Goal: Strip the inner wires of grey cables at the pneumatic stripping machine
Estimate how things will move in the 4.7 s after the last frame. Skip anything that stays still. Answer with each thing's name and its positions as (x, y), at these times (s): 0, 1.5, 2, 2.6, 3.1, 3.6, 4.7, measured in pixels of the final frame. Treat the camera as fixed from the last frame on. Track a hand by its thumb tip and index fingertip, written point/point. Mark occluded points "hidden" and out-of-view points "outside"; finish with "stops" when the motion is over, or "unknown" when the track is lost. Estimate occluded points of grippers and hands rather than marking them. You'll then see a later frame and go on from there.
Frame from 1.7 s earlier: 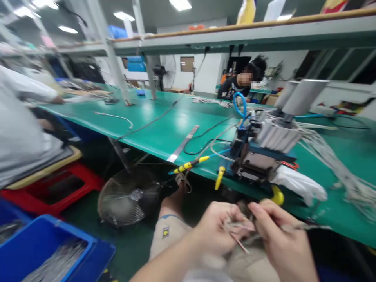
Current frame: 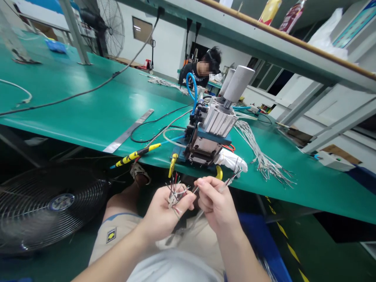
bundle of grey cables: (174, 201) hidden hidden (172, 200) (175, 200) (177, 204) (179, 164)

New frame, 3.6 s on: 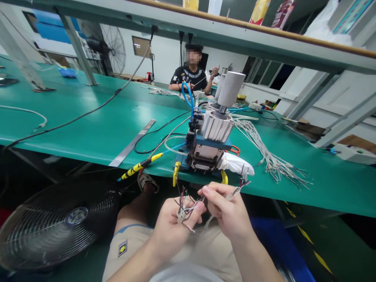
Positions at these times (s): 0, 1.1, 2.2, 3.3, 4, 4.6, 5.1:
bundle of grey cables: (182, 215) (182, 172) (182, 171) (183, 191) (192, 209) (180, 200) (173, 200)
grey cable with coloured inner wires: (223, 203) (227, 204) (226, 207) (230, 206) (227, 208) (205, 197) (225, 210)
left hand: (202, 202)/(201, 225) (196, 163)/(199, 179) (196, 163)/(199, 179) (199, 177)/(202, 196) (209, 206)/(209, 215) (210, 199)/(206, 196) (198, 192)/(193, 193)
right hand: (203, 187)/(199, 196) (209, 185)/(202, 190) (207, 189)/(201, 194) (211, 186)/(206, 190) (202, 194)/(198, 199) (196, 201)/(190, 185) (207, 187)/(206, 185)

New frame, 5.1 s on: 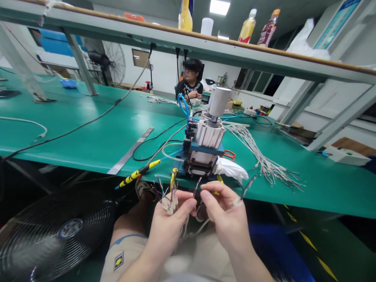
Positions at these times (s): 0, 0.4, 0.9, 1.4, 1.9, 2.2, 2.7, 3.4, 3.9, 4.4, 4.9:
bundle of grey cables: (170, 205) (170, 210) (172, 209) (173, 210) (173, 208) (172, 207) (173, 208) (170, 210) (172, 211) (174, 212) (176, 210)
left hand: (194, 197)/(190, 198) (195, 199)/(193, 201) (197, 203)/(193, 206) (194, 200)/(194, 205) (197, 199)/(193, 203) (194, 198)/(193, 203) (198, 199)/(193, 203) (193, 199)/(193, 209) (197, 205)/(196, 212) (195, 206)/(195, 211) (201, 202)/(203, 213)
right hand: (203, 192)/(202, 190) (198, 193)/(198, 199) (198, 192)/(198, 195) (204, 186)/(198, 187) (201, 187)/(201, 190) (201, 186)/(202, 190) (200, 189)/(202, 195) (200, 195)/(201, 199) (198, 198)/(196, 196) (199, 192)/(202, 200) (201, 189)/(206, 201)

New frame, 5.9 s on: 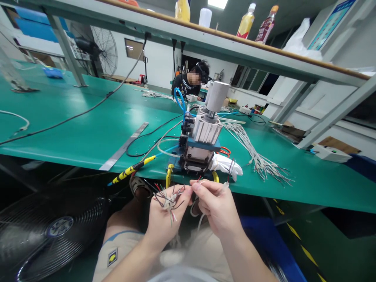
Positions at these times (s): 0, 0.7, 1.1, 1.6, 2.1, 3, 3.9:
bundle of grey cables: (170, 204) (173, 214) (184, 229) (173, 177) (175, 174) (175, 203) (183, 213)
grey cable with coloured inner wires: (211, 203) (217, 203) (220, 207) (220, 204) (215, 202) stops
left hand: (191, 189)/(192, 200) (193, 199)/(192, 215) (199, 216)/(192, 230) (187, 168)/(189, 183) (188, 167)/(190, 181) (192, 191)/(196, 200) (198, 202)/(196, 216)
right hand: (193, 183)/(190, 187) (200, 187)/(198, 193) (202, 198)/(208, 207) (205, 183)/(199, 184) (200, 180)/(198, 180) (196, 181)/(197, 186) (200, 183)/(202, 191)

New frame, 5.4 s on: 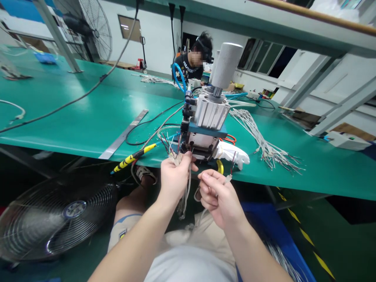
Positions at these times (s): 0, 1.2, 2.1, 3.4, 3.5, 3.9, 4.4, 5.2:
bundle of grey cables: (177, 162) (178, 187) (175, 183) (172, 189) (172, 189) (171, 187) (171, 188) (168, 190)
grey cable with coloured inner wires: (217, 196) (216, 190) (196, 203) hidden hidden hidden hidden hidden
left hand: (191, 151)/(194, 160) (200, 178)/(200, 193) (205, 181)/(203, 177) (206, 184)/(203, 182) (207, 185)/(204, 185) (202, 179)/(202, 180) (206, 185)/(202, 185) (202, 184)/(200, 182)
right hand: (202, 173)/(201, 178) (199, 168)/(200, 173) (189, 183)/(183, 174) (211, 169)/(210, 170) (209, 169)/(210, 174) (210, 167)/(204, 168) (202, 172)/(204, 178) (206, 169)/(205, 173)

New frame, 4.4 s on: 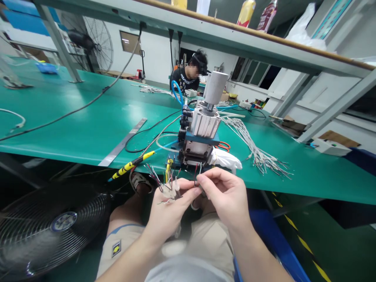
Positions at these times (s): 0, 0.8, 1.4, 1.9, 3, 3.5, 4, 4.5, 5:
bundle of grey cables: (169, 192) (167, 194) (170, 194) (171, 188) (177, 187) (175, 187) (173, 190) stops
left hand: (202, 188)/(198, 189) (198, 187)/(196, 186) (200, 190)/(204, 193) (198, 183)/(199, 182) (201, 181)/(200, 195) (198, 180)/(201, 190) (196, 183)/(199, 192) (194, 187)/(195, 197) (195, 186)/(199, 197)
right hand: (198, 177)/(200, 182) (202, 173)/(200, 178) (196, 178)/(194, 180) (208, 167)/(205, 170) (196, 178)/(195, 179) (197, 174)/(199, 176) (198, 173)/(197, 181) (198, 176)/(196, 182) (199, 177)/(199, 182)

